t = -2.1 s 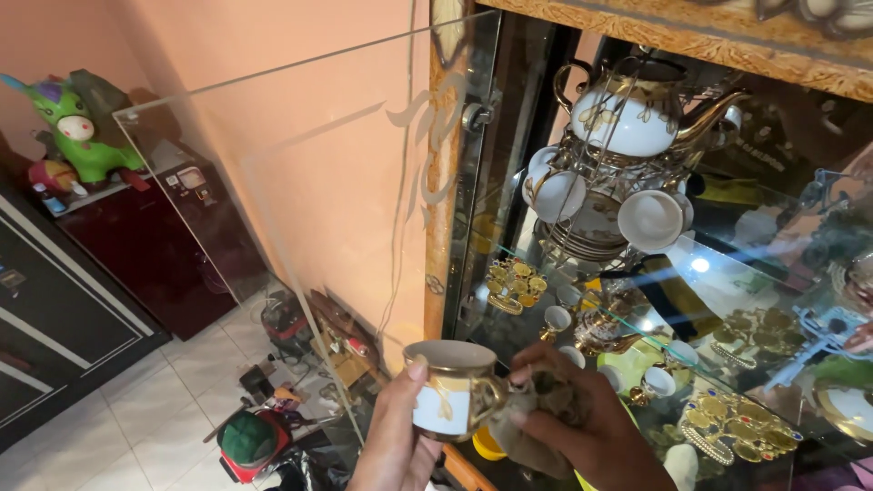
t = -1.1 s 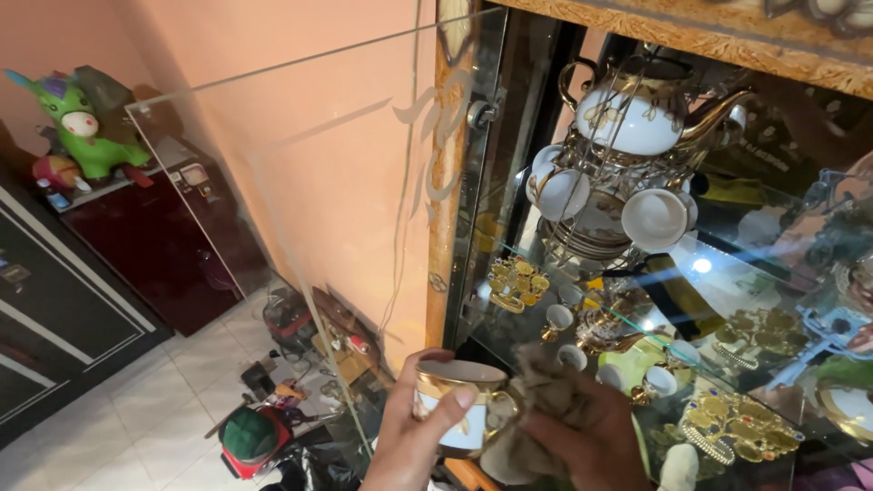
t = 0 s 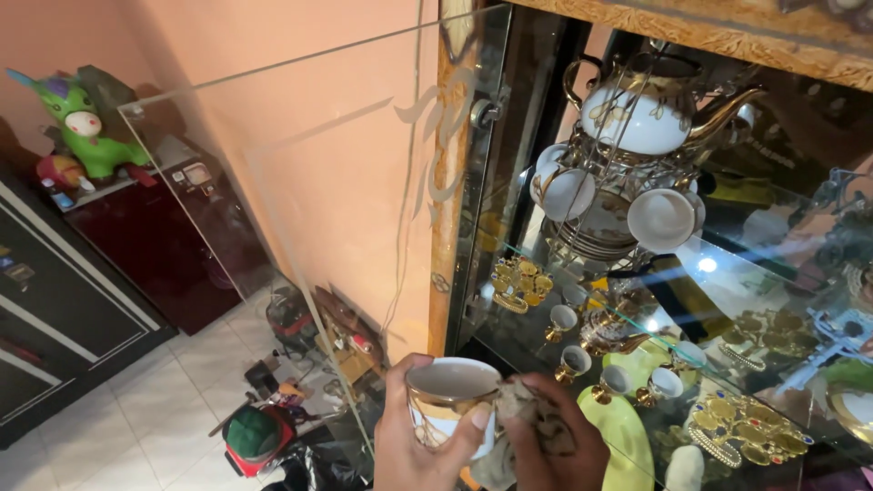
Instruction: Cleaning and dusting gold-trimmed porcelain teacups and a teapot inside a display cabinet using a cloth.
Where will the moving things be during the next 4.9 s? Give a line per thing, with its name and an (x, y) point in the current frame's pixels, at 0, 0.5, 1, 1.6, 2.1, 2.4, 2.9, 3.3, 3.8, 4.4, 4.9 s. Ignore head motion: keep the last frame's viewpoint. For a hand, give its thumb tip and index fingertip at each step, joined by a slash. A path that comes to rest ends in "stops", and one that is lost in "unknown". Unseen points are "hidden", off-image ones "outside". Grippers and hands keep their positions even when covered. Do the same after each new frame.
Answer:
white gold-trimmed teacup: (452, 404) (421, 374) (442, 394) (468, 417) (465, 430) (448, 429) (449, 419) (432, 386) (416, 379) (435, 420) (426, 441)
grey-beige cloth: (525, 430) (488, 438) (523, 422) (573, 441) (554, 473) (528, 471) (543, 449) (506, 430) (476, 458) (517, 431) (487, 433)
left hand: (477, 408)/(432, 354) (426, 361)/(406, 327) (431, 367)/(436, 338) (473, 427)/(470, 352) (456, 445)/(478, 377) (419, 432)/(464, 365) (428, 414)/(443, 358) (451, 389)/(407, 350) (429, 379)/(389, 349) (376, 386)/(439, 360) (373, 379)/(406, 381)
right hand: (507, 410)/(520, 378) (483, 440)/(483, 389) (504, 421)/(521, 378) (561, 443)/(543, 399) (547, 480)/(535, 445) (534, 477)/(530, 441) (507, 448)/(521, 411) (500, 431)/(518, 396) (465, 451)/(482, 404) (510, 401)/(494, 375) (464, 426)/(463, 403)

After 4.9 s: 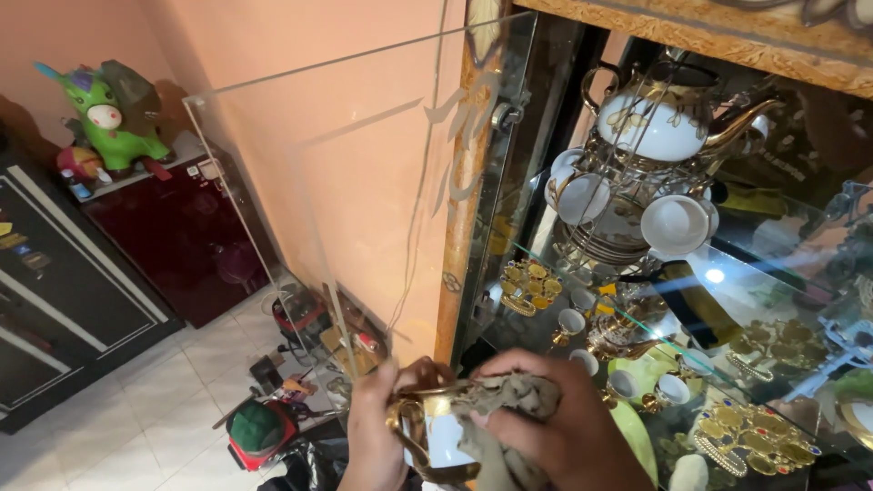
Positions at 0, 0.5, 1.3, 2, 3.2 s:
white gold-trimmed teacup: (442, 431) (428, 388) (415, 384) (409, 386) (402, 447)
grey-beige cloth: (505, 423) (482, 421) (468, 425) (456, 429) (510, 443)
left hand: (393, 369)/(424, 373) (373, 360)/(386, 390) (362, 361)/(378, 391) (352, 375)/(373, 409) (359, 352)/(363, 411)
right hand: (483, 414)/(482, 393) (466, 388)/(470, 374) (447, 388)/(450, 372) (424, 403)/(432, 380) (484, 445)/(491, 410)

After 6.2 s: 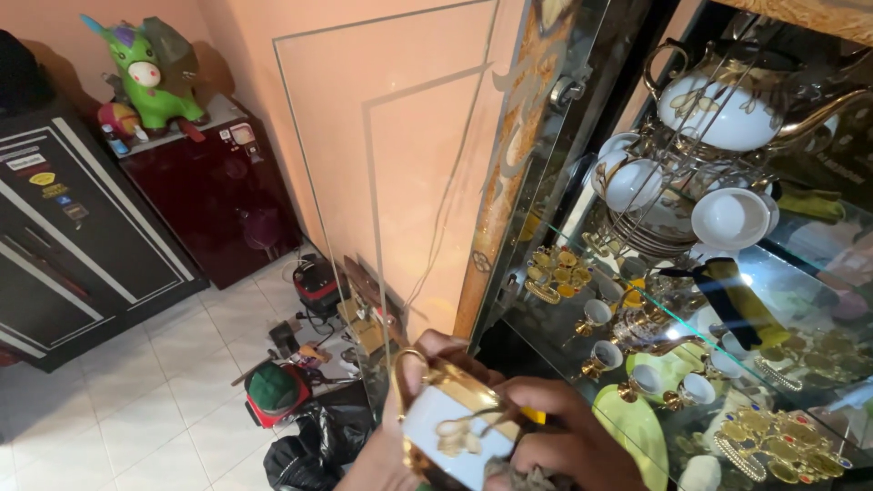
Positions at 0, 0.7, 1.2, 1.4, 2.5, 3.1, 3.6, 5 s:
white gold-trimmed teacup: hidden (480, 376) (482, 373) (462, 373) (469, 342) (471, 352) (481, 336) (461, 340)
grey-beige cloth: (529, 477) (555, 371) (531, 329) (521, 347) (515, 360) (540, 369) (537, 387) (525, 350)
right hand: (486, 464)/(516, 448) (574, 316)/(578, 317) (562, 311)/(576, 286) (501, 362)/(526, 319) (489, 367)/(520, 345) (532, 354)/(547, 347) (511, 395)/(525, 364) (509, 357)/(518, 319)

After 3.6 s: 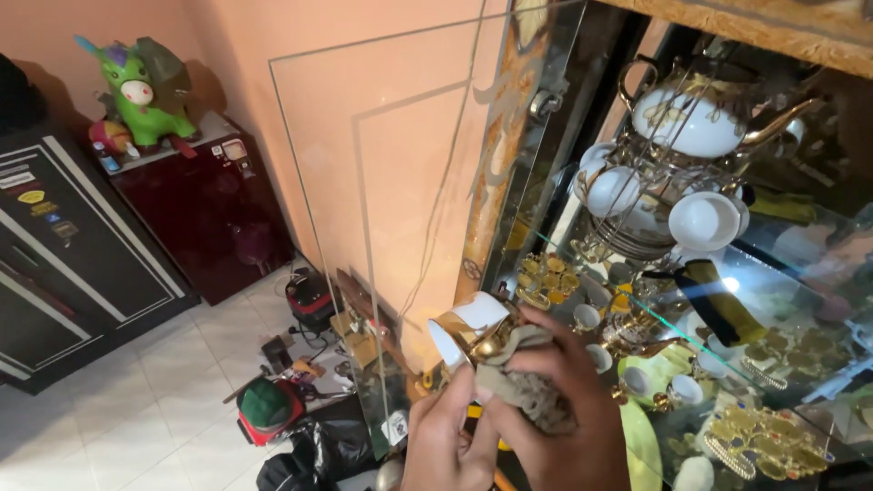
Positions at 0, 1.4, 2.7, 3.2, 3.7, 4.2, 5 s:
white gold-trimmed teacup: (473, 338) (454, 342) (469, 342) (489, 335) (485, 333) (479, 330) (471, 324)
grey-beige cloth: (525, 382) (514, 348) (504, 388) (511, 398) (533, 387) (518, 373) (507, 359)
left hand: (495, 408)/(484, 366) (481, 390)/(474, 349) (475, 383)/(464, 339) (444, 338)/(465, 323) (432, 332)/(455, 313) (436, 336)/(463, 322) (430, 330)/(459, 311)
right hand: (501, 390)/(514, 360) (498, 356)/(507, 319) (500, 429)/(489, 361) (496, 432)/(497, 375) (527, 408)/(545, 343) (496, 406)/(514, 344) (490, 405)/(495, 329)

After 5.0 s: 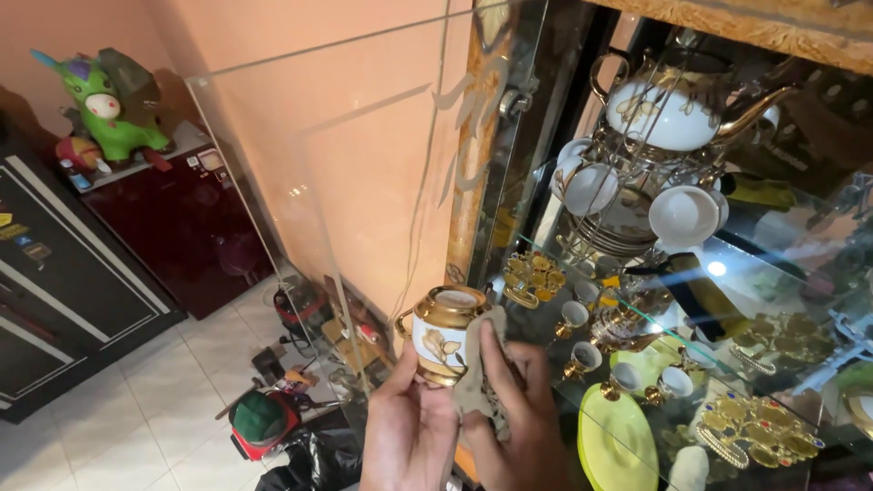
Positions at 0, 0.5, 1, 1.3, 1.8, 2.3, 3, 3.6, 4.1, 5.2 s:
white gold-trimmed teacup: (449, 336) (458, 352) (461, 398) (457, 398) (474, 424) (466, 407) (458, 429) (415, 373) (482, 362) (750, 231)
grey-beige cloth: (486, 371) (486, 399) (540, 418) (528, 434) (530, 427) (521, 387) (497, 400) (451, 451) hidden (675, 314)
left hand: (406, 345)/(435, 323) (413, 348)/(443, 334) (421, 380)/(448, 360) (480, 440)/(447, 364) (437, 350)/(474, 362) (432, 345)/(465, 349) (438, 347)/(458, 358) (405, 379)/(416, 382) (460, 301)/(465, 316) (626, 204)/(632, 212)
right hand: (470, 419)/(472, 341) (476, 426)/(503, 341) (551, 444)/(533, 368) (518, 463)/(541, 387) (501, 412)/(509, 376) (494, 383)/(497, 354) (477, 381)/(480, 352) (443, 439)/(466, 437) unknown

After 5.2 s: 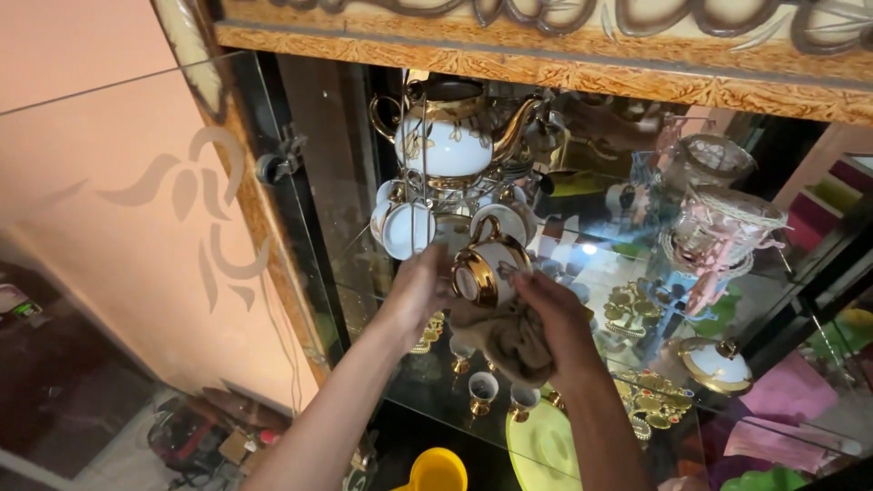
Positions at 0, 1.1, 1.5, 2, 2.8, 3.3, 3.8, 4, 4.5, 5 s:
white gold-trimmed teacup: (490, 271) (477, 233) (477, 233) (477, 233) (462, 230) (451, 236) (425, 249) (430, 237) (427, 230) (433, 234)
grey-beige cloth: (507, 338) (523, 294) (522, 293) (493, 303) (489, 309) (485, 315) (464, 367) (431, 343) (413, 319) (491, 322)
left hand: (434, 244)/(450, 246) (444, 289)/(407, 280) (438, 280)/(416, 280) (407, 272)/(401, 267) (434, 248)/(399, 237) (416, 242)/(406, 229) (406, 237)/(426, 247) (410, 236)/(429, 230) (408, 246)/(419, 254) (398, 240)/(422, 250)
right hand: (523, 277)/(508, 278) (549, 259)/(548, 250) (516, 244)/(536, 221) (482, 255)/(510, 236) (473, 258)/(513, 238) (469, 263)/(515, 237) (466, 287)/(445, 294) (448, 261)/(420, 274) (434, 243)/(426, 261) (475, 259)/(518, 251)

